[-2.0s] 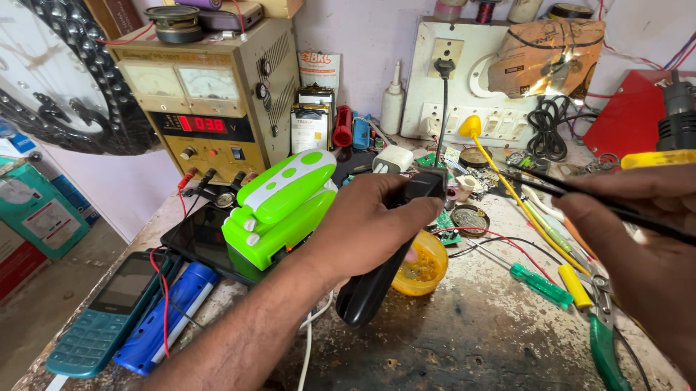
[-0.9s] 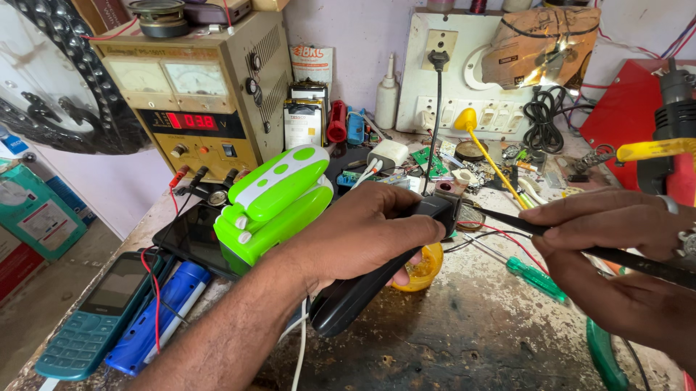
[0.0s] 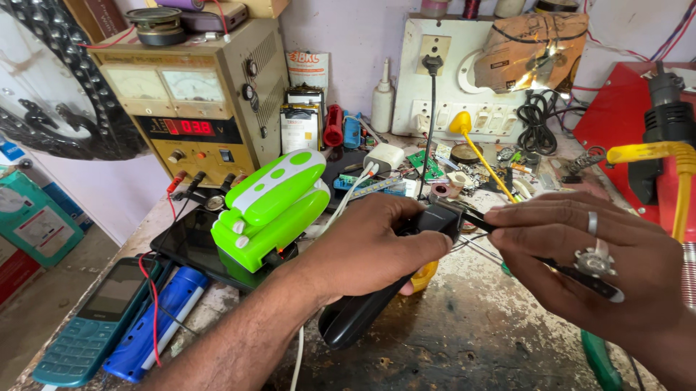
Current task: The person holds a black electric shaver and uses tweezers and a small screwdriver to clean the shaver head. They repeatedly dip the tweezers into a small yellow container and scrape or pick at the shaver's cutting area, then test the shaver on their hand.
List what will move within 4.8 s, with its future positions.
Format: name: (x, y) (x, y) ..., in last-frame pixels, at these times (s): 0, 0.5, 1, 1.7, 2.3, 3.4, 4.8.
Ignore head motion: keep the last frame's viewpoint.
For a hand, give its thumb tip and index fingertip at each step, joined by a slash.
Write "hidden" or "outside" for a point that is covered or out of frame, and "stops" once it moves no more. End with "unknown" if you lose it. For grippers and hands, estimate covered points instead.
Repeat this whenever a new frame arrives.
black electric shaver: (388, 275) (385, 265) (420, 208) (437, 210) (458, 236) (483, 237) (486, 239)
black tweezers: (538, 256) (541, 253) (563, 191) (521, 295) stops
left hand: (447, 245)/(435, 260) (434, 230)/(425, 234) (458, 239)/(433, 168) (478, 234)/(456, 174) (501, 271)/(497, 228) (463, 209)/(467, 176) (465, 217)/(473, 190)
right hand: (499, 249)/(506, 237) (515, 251)/(523, 233) (513, 200)/(519, 220) (501, 217)/(498, 200) (522, 230)/(522, 218) (507, 236)/(467, 245) (498, 229)/(469, 271)

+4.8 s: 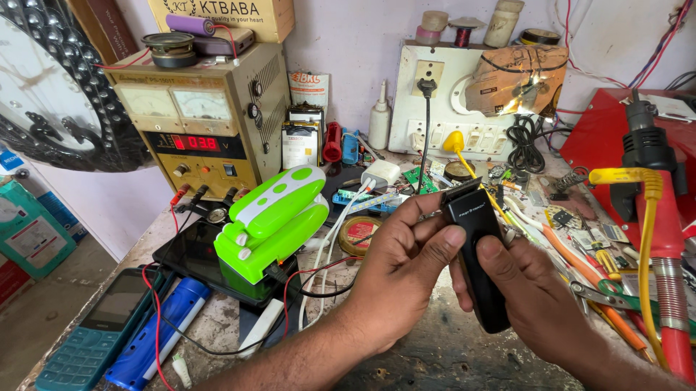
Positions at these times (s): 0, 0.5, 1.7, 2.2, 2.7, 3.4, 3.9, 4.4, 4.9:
black electric shaver: (478, 253) (478, 254) (491, 275) (482, 265) (482, 272) (425, 249) (442, 225) (449, 232) (449, 233)
black tweezers: (510, 306) (510, 306) (510, 306) (510, 306) (510, 306) (510, 306) (488, 280) (508, 234) (609, 188)
left hand: (459, 232)/(466, 205) (458, 233)/(468, 206) (474, 263)/(454, 211) (485, 263)/(457, 222) (487, 266)/(477, 225) (430, 219)/(447, 203) (464, 238)/(452, 191) (481, 245)/(459, 186) (478, 250)/(449, 181)
right hand: (491, 243)/(463, 285) (491, 244)/(465, 290) (523, 232)/(465, 264) (519, 235)/(452, 259) (519, 239)/(452, 253) (499, 239)/(511, 229) (497, 308)/(498, 282) (507, 229)/(507, 225) (685, 182)/(638, 181)

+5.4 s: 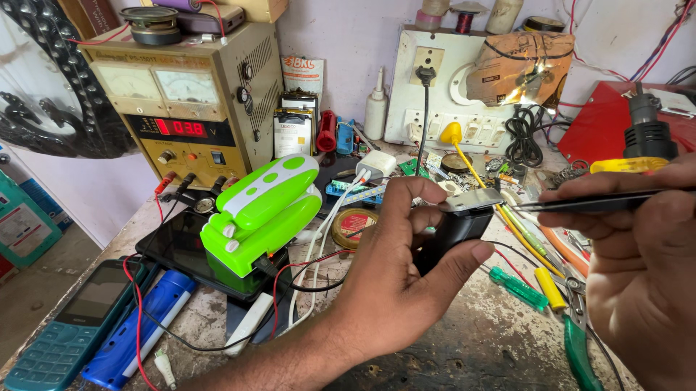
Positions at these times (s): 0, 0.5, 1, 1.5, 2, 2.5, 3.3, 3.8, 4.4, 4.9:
black electric shaver: (452, 231) (451, 230) (453, 235) (455, 242) (452, 237) (455, 240) (454, 272) (449, 279) (452, 288) (459, 282)
black tweezers: (609, 202) (598, 219) (594, 241) (596, 241) (604, 215) (594, 216) (601, 224) (600, 220) (607, 208) (604, 226)
left hand: (482, 251)/(439, 200) (480, 249)/(435, 201) (481, 254)/(441, 208) (483, 262)/(444, 214) (480, 254)/(461, 199) (484, 255)/(468, 204) (452, 237)/(479, 205) (440, 226)/(476, 206) (444, 231)/(475, 204) (478, 257)/(476, 199)
right hand: (674, 201)/(638, 190) (600, 223)/(622, 198) (559, 240)/(597, 237) (555, 241)/(588, 228) (589, 221)/(623, 197) (582, 222)/(622, 194) (599, 234)/(640, 198) (592, 225)/(633, 196) (602, 215)/(627, 185) (589, 234)/(618, 207)

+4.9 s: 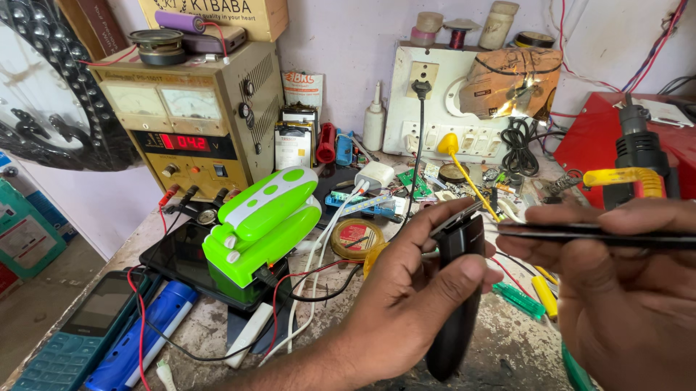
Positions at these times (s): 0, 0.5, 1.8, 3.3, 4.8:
black electric shaver: (457, 291) (468, 299) (453, 303) (406, 268) (438, 283)
black tweezers: (598, 235) (579, 269) (601, 228) (496, 339) (496, 339)
green-handled screwdriver: (513, 298) (513, 298) (513, 298) hidden (587, 236)
left hand: (474, 266)/(472, 209) (493, 288)/(471, 226) (438, 254)/(476, 230) (460, 260)/(430, 232) (490, 293)/(468, 271)
right hand: (584, 242)/(611, 215) (551, 263)/(572, 247) (582, 235)/(603, 213) (476, 339)/(460, 300) (637, 231)/(632, 194)

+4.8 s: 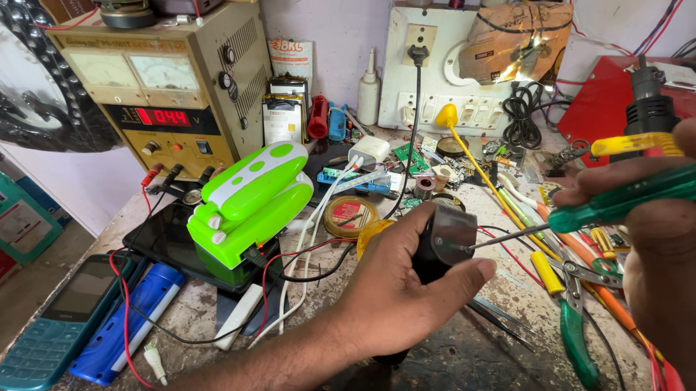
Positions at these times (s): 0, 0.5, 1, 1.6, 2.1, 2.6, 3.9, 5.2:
black electric shaver: (435, 261) (432, 272) (428, 298) (420, 302) (418, 302) (423, 306) (416, 302) (438, 277)
green-handled screwdriver: (593, 210) (557, 205) (541, 203) (542, 200) (538, 200) (549, 209) (546, 234) (599, 185)
left hand: (488, 270)/(466, 248) (485, 278)/(457, 264) (446, 246)/(447, 231) (453, 246)/(457, 264) (450, 243)/(452, 262) (458, 248)/(454, 278) (450, 242)/(450, 268) (481, 279)/(459, 256)
right hand: (644, 204)/(640, 164) (578, 201)/(587, 134) (527, 227)/(569, 152) (514, 230)/(586, 134) (514, 232)/(584, 133) (551, 229)/(593, 148) (574, 233)/(570, 172) (548, 212)/(539, 186)

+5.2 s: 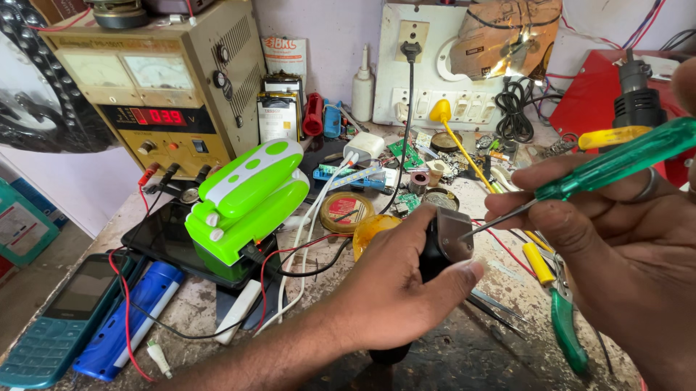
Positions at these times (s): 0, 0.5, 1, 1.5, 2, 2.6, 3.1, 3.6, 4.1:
black electric shaver: (433, 269) (436, 263) (440, 258) (434, 232) (428, 235) (427, 229) (418, 224) stops
green-handled screwdriver: (587, 177) (577, 182) (579, 186) (579, 161) (577, 161) (556, 170) (546, 166) (535, 171) (532, 170)
left hand: (475, 271)/(453, 249) (479, 274)/(458, 246) (471, 269)/(444, 248) (464, 247)/(434, 192) (456, 231)/(438, 186) (463, 236)/(428, 193) (456, 224)/(421, 196) (442, 222)/(414, 196) (446, 230)/(419, 194)
right hand: (539, 204)/(530, 178) (529, 209)/(536, 170) (549, 209)/(625, 122) (601, 164)/(633, 113) (579, 163)/(616, 112) (585, 154)/(595, 103) (581, 165)/(596, 95) (556, 160)/(569, 108) (546, 172)/(558, 110)

